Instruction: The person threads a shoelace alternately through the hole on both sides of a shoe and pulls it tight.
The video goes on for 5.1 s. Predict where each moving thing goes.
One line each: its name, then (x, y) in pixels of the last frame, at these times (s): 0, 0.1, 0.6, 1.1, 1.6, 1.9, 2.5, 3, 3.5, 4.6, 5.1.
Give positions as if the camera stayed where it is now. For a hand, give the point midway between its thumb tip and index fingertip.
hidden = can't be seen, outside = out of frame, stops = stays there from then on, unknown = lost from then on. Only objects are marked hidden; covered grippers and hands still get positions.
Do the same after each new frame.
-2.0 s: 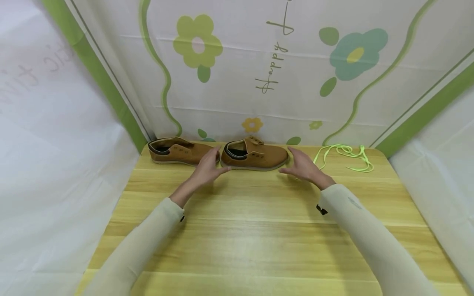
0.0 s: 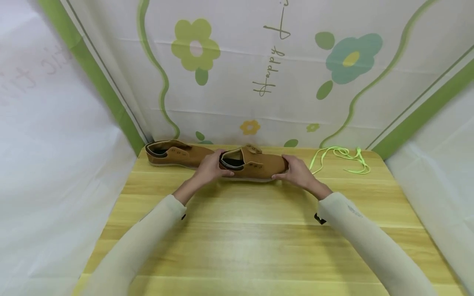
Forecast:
brown leather shoe: (253, 166) (252, 169) (249, 184) (245, 197) (244, 201) stops
neon green shoelace: (322, 157) (322, 157) (322, 157) (322, 157) (322, 157) (322, 157) (322, 157) (322, 157) (322, 158) (330, 164) (336, 167)
left hand: (230, 163) (229, 166) (223, 181) (218, 196) (218, 201) (218, 201) (220, 200) (229, 196) (242, 198) (251, 209) (250, 208)
right hand: (278, 166) (277, 169) (276, 187) (274, 201) (273, 205) (273, 205) (276, 200) (292, 186) (300, 181) (299, 184) (288, 193)

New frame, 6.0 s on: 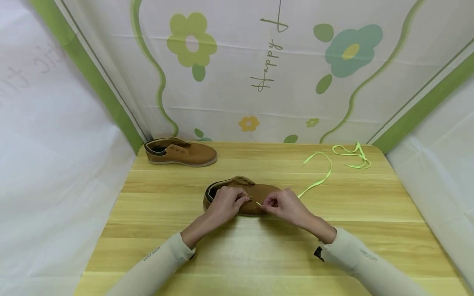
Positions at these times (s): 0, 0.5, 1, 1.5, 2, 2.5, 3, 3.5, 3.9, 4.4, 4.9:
neon green shoelace: (327, 175) (325, 180) (323, 180) (324, 181) (324, 182) (320, 185) (316, 188) (293, 208) (271, 207) (270, 189) (279, 184)
right hand: (263, 210) (257, 210) (254, 207) (252, 203) (250, 206) (250, 203) (255, 194) (272, 174) (290, 163) (309, 154) (324, 151)

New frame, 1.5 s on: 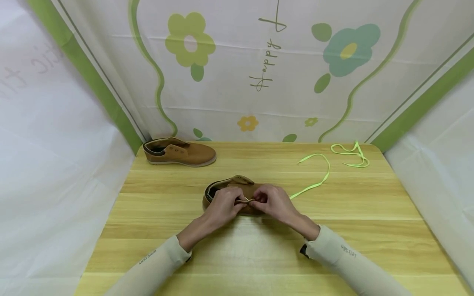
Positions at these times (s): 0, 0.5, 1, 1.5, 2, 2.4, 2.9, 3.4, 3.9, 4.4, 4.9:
neon green shoelace: (323, 180) (322, 181) (318, 184) (314, 187) (292, 207) (270, 206) (269, 188) (278, 184) stops
left hand: (245, 206) (245, 207) (245, 206) (246, 206) (247, 205) (247, 205) (247, 205) (247, 205) (247, 205) (250, 201) (247, 179)
right hand: (252, 203) (249, 206) (249, 203) (254, 193) (272, 174) (289, 163) (308, 153) (322, 150) (327, 149) (314, 152) (298, 162)

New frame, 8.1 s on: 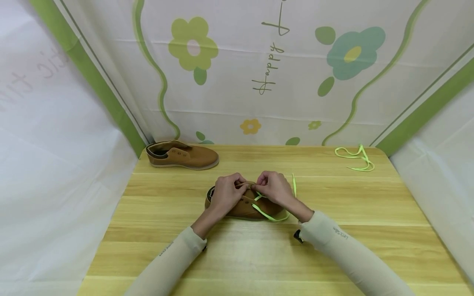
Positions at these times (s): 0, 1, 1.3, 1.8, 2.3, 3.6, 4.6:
neon green shoelace: (266, 215) (263, 197) (263, 196) (263, 199) (261, 198) (284, 179) (288, 183)
right hand: (256, 188) (252, 188) (254, 184) (273, 170) (292, 166) (327, 165) (322, 158)

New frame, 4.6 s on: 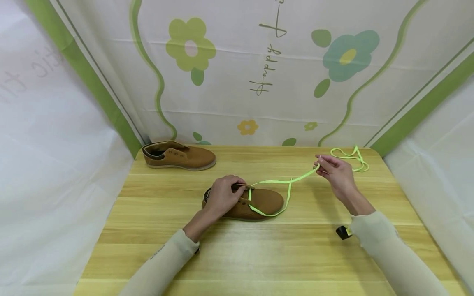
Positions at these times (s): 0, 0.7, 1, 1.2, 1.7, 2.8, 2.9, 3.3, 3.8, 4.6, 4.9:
neon green shoelace: (285, 183) (282, 192) (281, 194) (280, 195) (262, 212) (257, 185) stops
left hand: (246, 187) (240, 195) (242, 201) (242, 202) (241, 201) (241, 201) (241, 201) (241, 202) (239, 206) (237, 210) (237, 210)
right hand: (318, 158) (291, 168) (281, 177) (276, 182) (262, 195) (250, 211) (249, 211) (246, 209) (247, 207) (243, 206) (244, 208)

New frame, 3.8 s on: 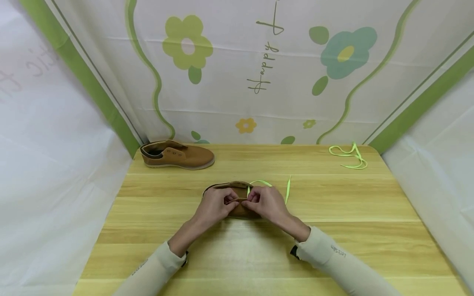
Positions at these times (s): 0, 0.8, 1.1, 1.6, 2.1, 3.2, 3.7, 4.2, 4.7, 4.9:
neon green shoelace: (255, 183) (257, 182) (257, 182) (255, 209) (255, 205) (261, 190) (267, 188) (270, 188) (270, 191) (269, 202)
right hand: (246, 206) (242, 205) (242, 207) (242, 202) (251, 186) (285, 167) (299, 168) (306, 168) (291, 172) (277, 185)

